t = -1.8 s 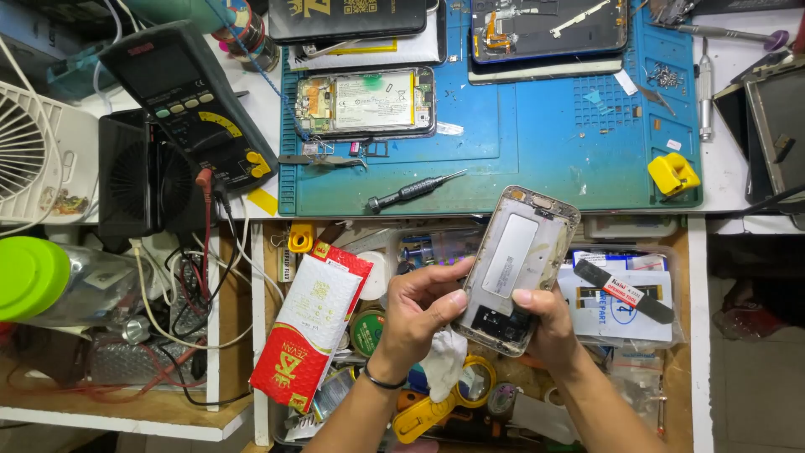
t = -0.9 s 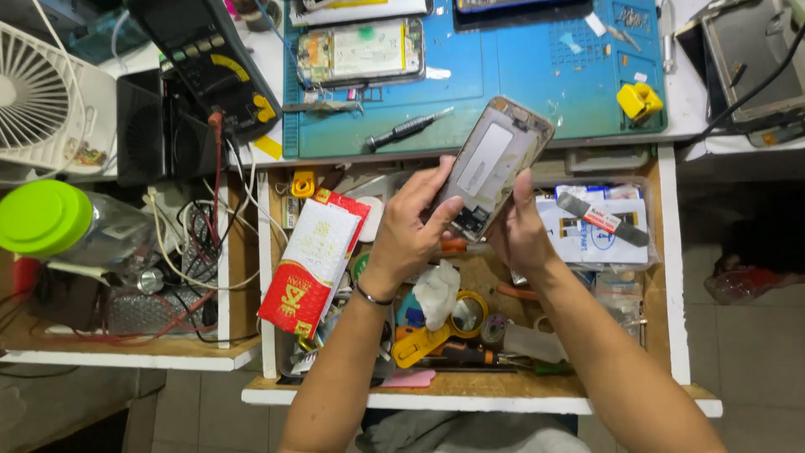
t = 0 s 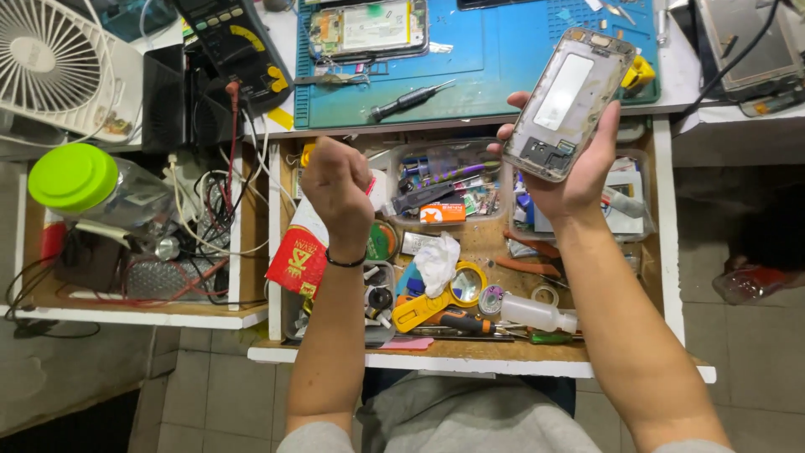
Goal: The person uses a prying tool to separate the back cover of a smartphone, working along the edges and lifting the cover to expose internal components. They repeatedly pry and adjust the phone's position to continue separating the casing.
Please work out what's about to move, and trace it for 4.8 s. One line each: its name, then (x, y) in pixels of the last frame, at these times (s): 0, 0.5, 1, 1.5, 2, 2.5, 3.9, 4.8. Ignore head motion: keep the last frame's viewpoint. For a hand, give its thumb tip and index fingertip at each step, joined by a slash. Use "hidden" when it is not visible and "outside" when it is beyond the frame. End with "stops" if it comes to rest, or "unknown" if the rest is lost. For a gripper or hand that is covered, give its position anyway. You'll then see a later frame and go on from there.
smartphone with exposed grey back frame: (569, 104) (536, 116) (488, 138) (526, 117) (500, 144) (468, 166) (492, 160) (548, 121)
black-handled prying tool: (421, 198) (421, 198) hidden hidden hidden hidden hidden (441, 192)
left hand: (328, 145)/(359, 175) (380, 211)/(404, 215) (496, 216)/(452, 126) (503, 181)/(502, 135) (488, 186)/(490, 158) (417, 135)/(447, 157) (467, 180)/(472, 158) (433, 207)/(431, 192)
right hand: (623, 102)/(540, 87) (579, 117)/(513, 87) (507, 149)/(478, 106) (549, 110)/(533, 97) (510, 128)/(510, 106) (484, 138)/(483, 113) (484, 142)/(490, 118) (552, 123)/(547, 107)

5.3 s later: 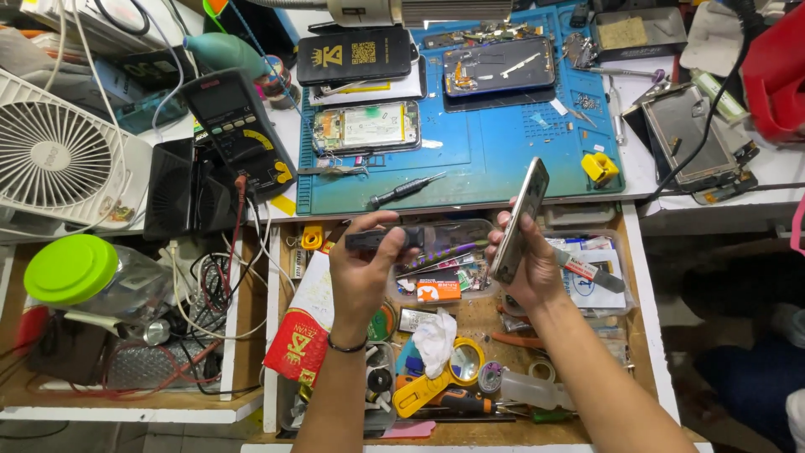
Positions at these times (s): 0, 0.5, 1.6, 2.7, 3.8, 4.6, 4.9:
smartphone with exposed grey back frame: (519, 220) (502, 236) (524, 239) (522, 243) (526, 238) (525, 240) (503, 247)
black-handled prying tool: (384, 239) (440, 248) (454, 288) (454, 288) (454, 298) (465, 297) (434, 267)
left hand: (401, 233)/(398, 216) (458, 240)/(456, 219) (481, 265)/(484, 258) (480, 266)/(487, 251) (479, 265)/(486, 259) (482, 261)/(489, 253) (461, 248)/(463, 238)
right hand: (526, 218)/(513, 204) (508, 229)/(497, 230) (513, 227)/(517, 223) (524, 221)/(514, 230) (543, 211)/(517, 235) (540, 221)/(518, 253) (532, 203)/(504, 250)

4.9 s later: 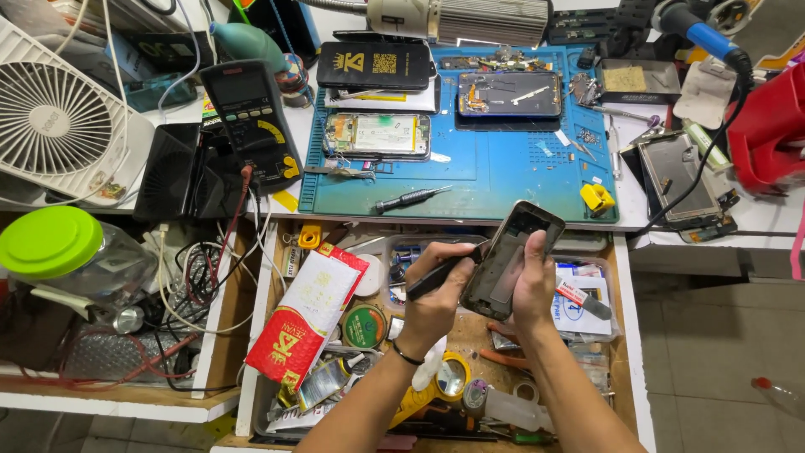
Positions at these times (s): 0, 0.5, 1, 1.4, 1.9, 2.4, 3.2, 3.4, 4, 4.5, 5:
smartphone with exposed grey back frame: (511, 259) (508, 244) (493, 246) (494, 244) (495, 245) (499, 239) (495, 242) (497, 253) (480, 256) (475, 271) (472, 276)
black-handled prying tool: (440, 273) (462, 304) (439, 276) (439, 273) (440, 272) (448, 284) (443, 286) (435, 278) (424, 295) (425, 265) (423, 274)
left hand: (468, 257)/(472, 247) (493, 274)/(502, 272) (464, 257)/(467, 245) (470, 256)/(474, 244) (472, 258)/(474, 244) (481, 266)/(482, 254) (471, 261)/(477, 253) (464, 256)/(471, 250) (459, 264)/(464, 259) (448, 248)/(446, 234) (450, 260)/(448, 241)
right hand: (543, 219)/(512, 263) (516, 238)/(502, 227) (462, 270)/(504, 214) (476, 267)/(503, 212) (479, 271)/(497, 212) (480, 271)/(498, 213) (474, 260)/(507, 217) (497, 244)/(501, 226) (478, 247)/(486, 231) (482, 253)/(475, 248) (477, 259)/(464, 243)

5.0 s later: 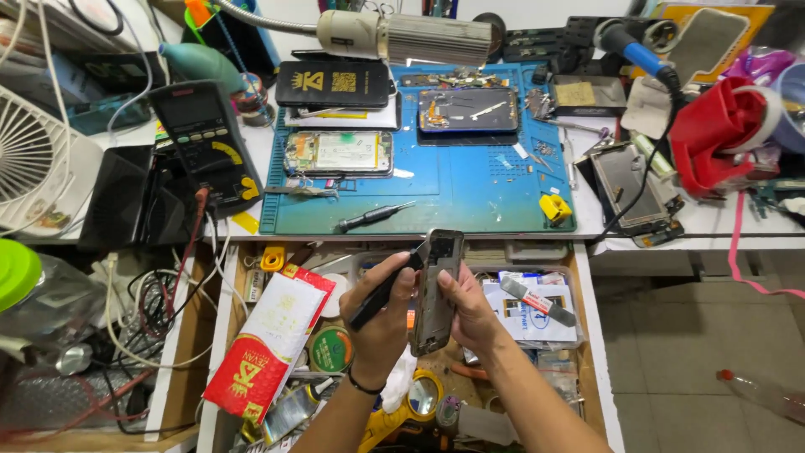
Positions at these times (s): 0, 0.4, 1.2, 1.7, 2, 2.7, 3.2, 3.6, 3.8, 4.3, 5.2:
smartphone with exposed grey back frame: (436, 291) (438, 289) (441, 291) (440, 292) (453, 299) (459, 291) (451, 296) (453, 293) (475, 271) (494, 256) (436, 298)
black-handled prying tool: (381, 293) (383, 291) (390, 288) (389, 295) (383, 287) (406, 320) (385, 290) (405, 308) (365, 311) (409, 266) (332, 258)
left hand: (408, 278)/(406, 258) (403, 275)/(406, 253) (412, 267)/(415, 250) (414, 269)/(419, 254) (415, 266)/(422, 250) (429, 282)/(438, 272) (410, 266)/(412, 253) (424, 277)/(433, 265) (384, 274)/(397, 273) (439, 270)/(438, 275) (342, 232)/(376, 243)
right hand: (440, 274)/(428, 258) (441, 273)/(424, 263) (444, 273)/(443, 230) (429, 278)/(457, 225) (455, 260)/(464, 240) (460, 264)/(471, 251) (459, 254)/(454, 247) (459, 250)/(454, 244) (510, 238)/(504, 229) (552, 253)/(552, 238) (431, 286)/(412, 269)

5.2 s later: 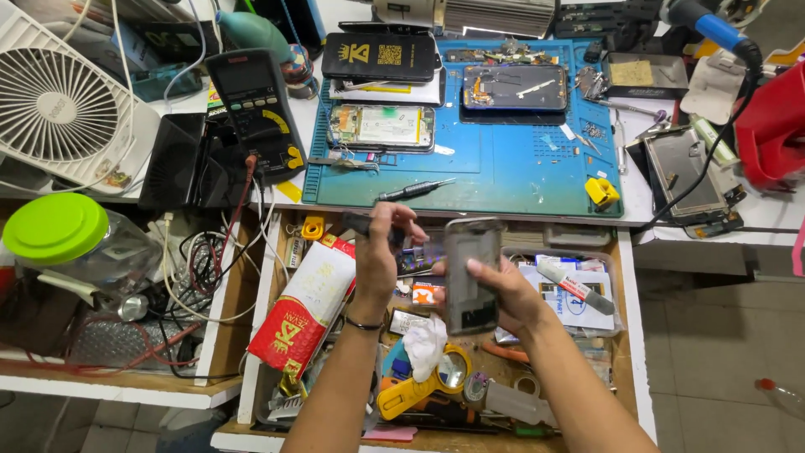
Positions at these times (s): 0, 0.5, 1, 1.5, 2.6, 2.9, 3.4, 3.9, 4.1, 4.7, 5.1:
smartphone with exposed grey back frame: (472, 276) (510, 247) (514, 250) (516, 248) (521, 246) (522, 247) (527, 248) (518, 244) stops
black-handled prying tool: (372, 229) (447, 263) (439, 263) (449, 269) (438, 271) (445, 289) (445, 294) (441, 268) (437, 274) (81, 174) outside
white portable fan: (59, 107) (59, 107) (59, 107) (59, 107) (59, 107) (59, 107) (59, 107) (59, 107) (59, 107) (59, 107) (30, 99)
left hand: (384, 204)/(415, 217) (475, 253)/(477, 223) (471, 253)/(472, 228) (483, 256)/(486, 246) (479, 253)/(488, 247) (484, 259)/(492, 255) (483, 263)/(492, 259) (475, 249)/(481, 246) (469, 254)/(476, 259) (89, 134)/(87, 112) outside
right hand: (467, 263)/(448, 246) (514, 235)/(507, 223) (528, 236)/(515, 229) (529, 231)/(511, 237) (512, 225)/(515, 222) (517, 225)/(521, 221) (519, 229)/(526, 227) (505, 224)/(514, 215) (511, 222)/(518, 212) (508, 228)/(519, 262) (514, 225)/(519, 239)

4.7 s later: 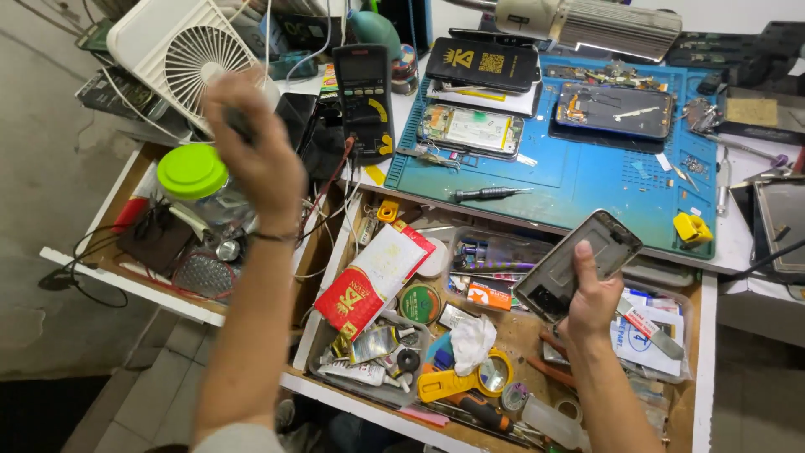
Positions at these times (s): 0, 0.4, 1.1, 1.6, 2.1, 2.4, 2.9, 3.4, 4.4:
smartphone with exposed grey back frame: (577, 266) (584, 265) (596, 266) (595, 269) (600, 267) (600, 266) (603, 267) (600, 268) (561, 262)
black-handled prying tool: (239, 125) (103, 53) (88, 50) (98, 36) (114, 36) (111, 39) (122, 31) (122, 27) (494, 244)
white portable fan: (195, 65) (195, 65) (191, 67) (197, 57) (208, 53) (210, 59) (213, 52) (214, 49) (242, 56)
left hand: (252, 94)/(254, 77) (149, 66)/(113, 54) (138, 70)/(120, 64) (145, 53)/(133, 41) (157, 53)/(141, 26) (157, 64)/(146, 28) (172, 51)/(156, 35) (170, 49)/(155, 35) (488, 215)/(512, 234)
right hand: (581, 243)/(587, 279) (588, 243)/(590, 257) (600, 245)/(604, 270) (596, 248)/(597, 263) (601, 246)/(608, 268) (601, 246)/(609, 279) (607, 245)/(614, 268) (602, 246)/(605, 255) (564, 248)/(567, 245)

